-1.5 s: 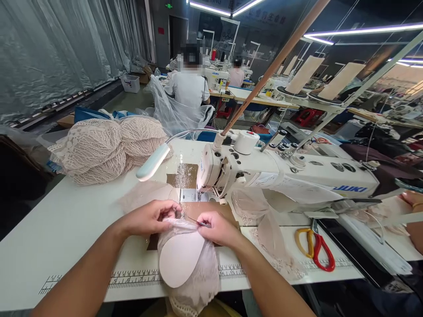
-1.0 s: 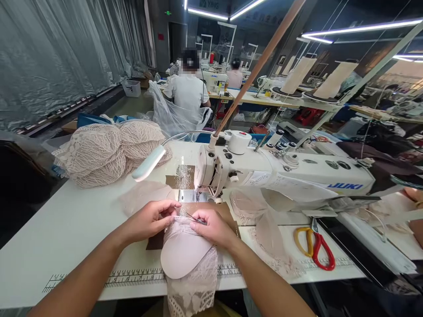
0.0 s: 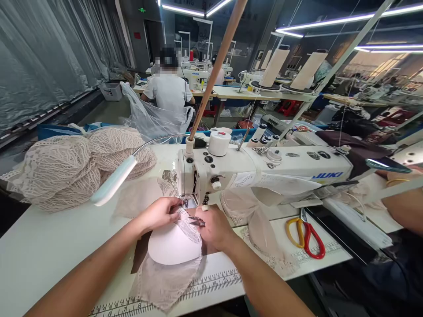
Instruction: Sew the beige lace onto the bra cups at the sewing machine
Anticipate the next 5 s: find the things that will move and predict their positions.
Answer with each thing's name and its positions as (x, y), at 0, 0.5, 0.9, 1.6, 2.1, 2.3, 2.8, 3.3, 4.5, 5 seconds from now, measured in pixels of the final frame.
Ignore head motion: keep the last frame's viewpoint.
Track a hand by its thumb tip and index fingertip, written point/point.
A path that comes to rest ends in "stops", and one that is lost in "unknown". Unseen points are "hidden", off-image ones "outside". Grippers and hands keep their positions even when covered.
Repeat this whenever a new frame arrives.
black thread snips: (197, 222) (191, 228) (191, 228) (190, 227) (190, 229) (189, 227) (189, 230) (189, 227) (191, 231) (190, 262)
bra cup with beige lace: (173, 253) (173, 247) (171, 243) (167, 240) (162, 235) (161, 233) (160, 230) (162, 226) (166, 250) (191, 260)
bra cup with beige lace: (139, 196) (139, 196) (139, 196) (139, 196) (139, 196) (139, 196) (139, 196) (139, 196) (139, 196) (142, 243)
left hand: (181, 215)/(181, 211) (175, 212)/(182, 214) (181, 220)/(188, 211) (183, 225)/(189, 213) (183, 227)/(187, 217) (181, 223)/(186, 214) (177, 221)/(188, 217) (178, 217)/(189, 211) (175, 246)/(178, 233) (156, 212)/(154, 213)
right hand: (196, 222)/(196, 226) (198, 228)/(186, 218) (196, 225)/(186, 215) (195, 224)/(186, 214) (195, 225)/(185, 216) (194, 225)/(185, 215) (197, 226)/(186, 216) (196, 224)/(186, 212) (187, 229)/(178, 221) (196, 256)/(195, 260)

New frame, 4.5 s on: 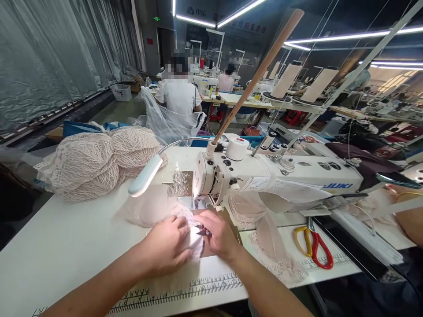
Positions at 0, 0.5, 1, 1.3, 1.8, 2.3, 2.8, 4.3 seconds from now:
black thread snips: (204, 231) (201, 262) (194, 226) (189, 233) (192, 219) (194, 221) (186, 221) (132, 213)
bra cup with beige lace: (180, 247) (202, 259) (215, 271) (216, 267) (211, 266) (212, 266) (211, 266) (116, 220)
bra cup with beige lace: (145, 207) (156, 239) (162, 258) (157, 259) (166, 255) (163, 254) (164, 259) (84, 228)
left hand: (189, 243)/(190, 232) (169, 210)/(167, 211) (181, 227)/(177, 228) (165, 234)/(159, 235) (180, 226)/(176, 230) (182, 222)/(181, 229) (185, 227)/(174, 237) (72, 230)/(81, 230)
right hand: (200, 228)/(191, 220) (207, 256)/(206, 260) (186, 234)/(186, 230) (183, 239)/(191, 239) (184, 220)/(188, 227) (189, 227)/(185, 220) (184, 227)/(183, 226) (139, 212)/(132, 212)

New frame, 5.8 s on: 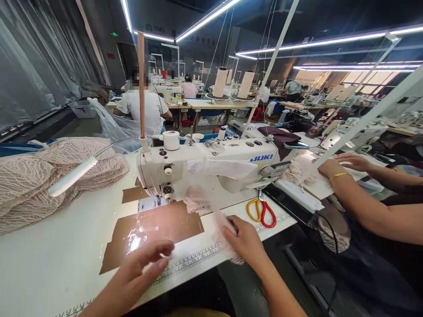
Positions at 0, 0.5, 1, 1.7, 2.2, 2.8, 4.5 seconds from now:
black thread snips: (233, 225) (194, 286) (127, 268) (202, 217) (214, 213) stops
bra cup with beige lace: (227, 238) (123, 313) outside outside (26, 282) stops
bra cup with beige lace: (198, 199) (138, 267) (99, 252) (114, 260) (127, 243) (111, 248) (189, 231)
left hand: (165, 257)/(172, 242) (95, 268)/(122, 260) (92, 295)/(96, 286) (46, 259)/(52, 232) (105, 256)/(115, 255) (83, 252)/(90, 256) outside/(138, 290)
right hand: (224, 227)/(223, 226) (180, 316)/(171, 279) (113, 284)/(110, 274) (193, 221)/(192, 216) (140, 272)/(149, 241) (126, 248)/(142, 223) outside/(167, 316)

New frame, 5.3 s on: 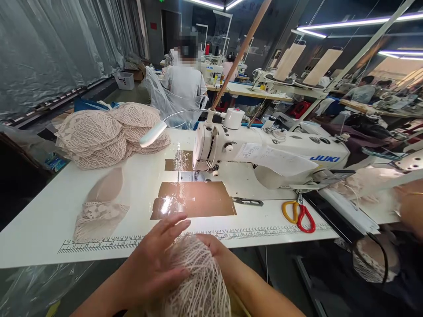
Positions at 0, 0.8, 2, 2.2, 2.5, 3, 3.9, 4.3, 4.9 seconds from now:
bra cup with beige lace: (195, 277) (187, 246) (183, 240) (183, 240) (183, 241) (185, 239) (140, 209) (171, 181) (178, 196)
left hand: (181, 273)/(187, 226) (186, 248)/(193, 244) (178, 242)/(184, 230) (174, 239)/(180, 228) (176, 230)/(177, 239) (183, 225)/(182, 239) (141, 189)/(137, 183) (183, 178)/(181, 186) (195, 188)/(199, 189)
right hand: (185, 266)/(195, 264) (205, 243)/(200, 244) (186, 228)/(190, 234) (183, 229)/(188, 236) (183, 227)/(186, 235) (185, 225)/(187, 229) (208, 201)/(198, 202) (207, 196)/(200, 199) (204, 195)/(197, 195)

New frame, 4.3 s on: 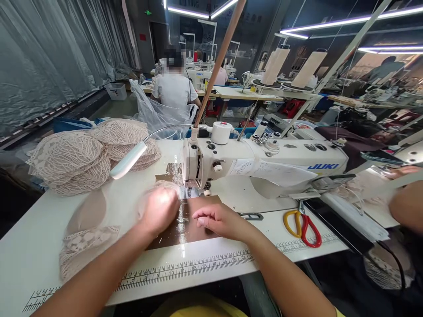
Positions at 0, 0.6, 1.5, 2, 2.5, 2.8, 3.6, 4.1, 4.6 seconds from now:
bra cup with beige lace: (87, 233) (87, 233) (87, 233) (87, 233) (76, 240) (67, 253) (321, 260) (169, 289) (173, 315)
bra cup with beige lace: (159, 204) (169, 220) (168, 202) (164, 200) (142, 217) (142, 217) (130, 215) (80, 228) (80, 228)
left hand: (173, 199)/(171, 209) (186, 209)/(191, 209) (182, 201)/(189, 198) (179, 202)/(182, 190) (64, 227)/(63, 230) (37, 273)/(48, 266) (123, 236)/(132, 222) (140, 282)/(157, 264) outside/(163, 241)
right hand: (200, 220)/(193, 222) (197, 215)/(191, 215) (199, 212)/(188, 205) (194, 206)/(187, 200) (193, 207)/(187, 201) (180, 230)/(178, 213) (328, 245)/(331, 235) (201, 288)/(200, 296) outside/(172, 305)

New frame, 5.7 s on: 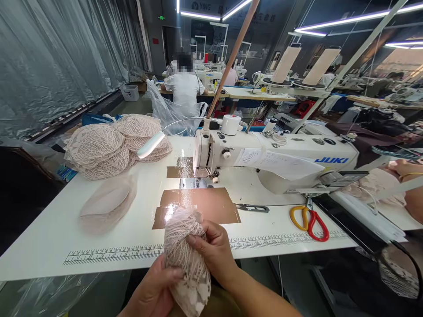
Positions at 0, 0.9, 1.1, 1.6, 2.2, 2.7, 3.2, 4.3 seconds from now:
bra cup with beige lace: (186, 255) (180, 255) (179, 255) (183, 254) (188, 251) (157, 212) (178, 198) (177, 187)
left hand: (178, 259)/(191, 240) (182, 261)/(185, 251) (182, 250)/(185, 246) (183, 235)/(182, 246) (185, 236)/(187, 243) (146, 194)/(143, 192) (200, 196)/(201, 208) (194, 188)/(199, 187)
right hand: (192, 235)/(200, 242) (187, 241)/(192, 248) (188, 238)/(193, 246) (187, 235)/(192, 241) (190, 236)/(193, 238) (212, 210)/(210, 212) (208, 197)/(198, 197) (208, 199)/(198, 194)

